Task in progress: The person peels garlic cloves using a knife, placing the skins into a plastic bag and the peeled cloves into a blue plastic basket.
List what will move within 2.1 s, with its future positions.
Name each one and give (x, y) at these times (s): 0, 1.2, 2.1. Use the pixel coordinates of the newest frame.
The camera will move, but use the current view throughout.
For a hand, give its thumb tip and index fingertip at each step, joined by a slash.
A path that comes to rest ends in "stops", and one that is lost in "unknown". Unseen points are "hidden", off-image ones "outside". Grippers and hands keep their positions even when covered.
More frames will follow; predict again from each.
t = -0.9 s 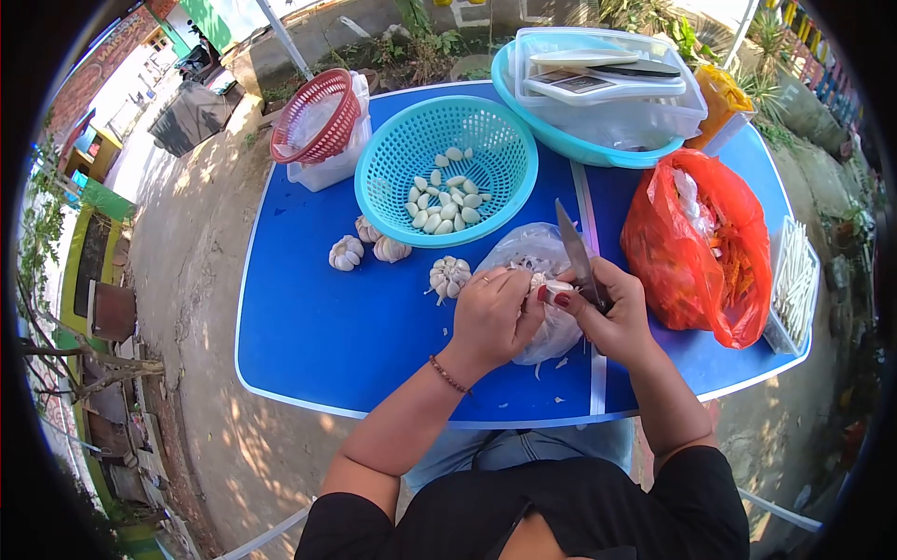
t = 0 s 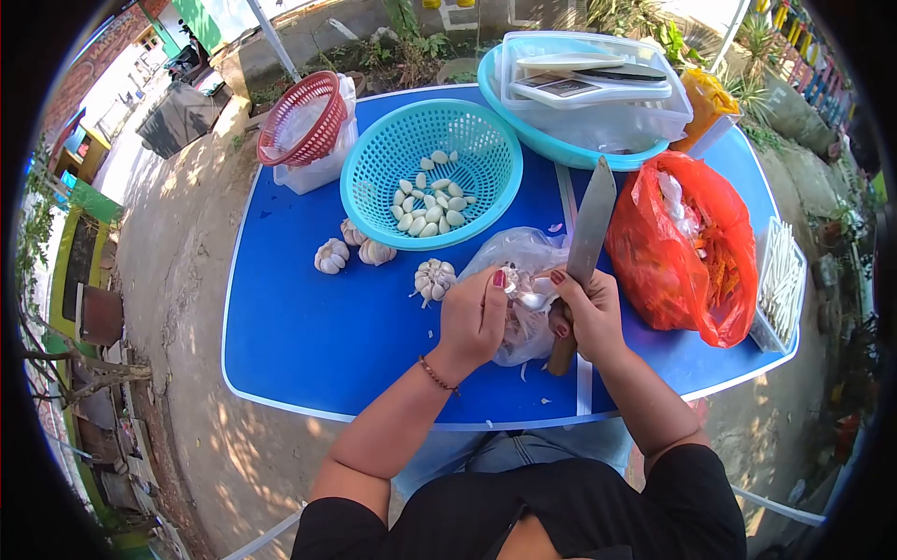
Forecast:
kitchen knife with brown handle: (582, 260) (543, 301) (531, 287)
left hand: (508, 282)/(509, 292) (522, 305)/(526, 273) (508, 285)/(515, 271)
right hand: (558, 275)/(542, 283) (546, 313)/(559, 263) (548, 309)/(533, 286)

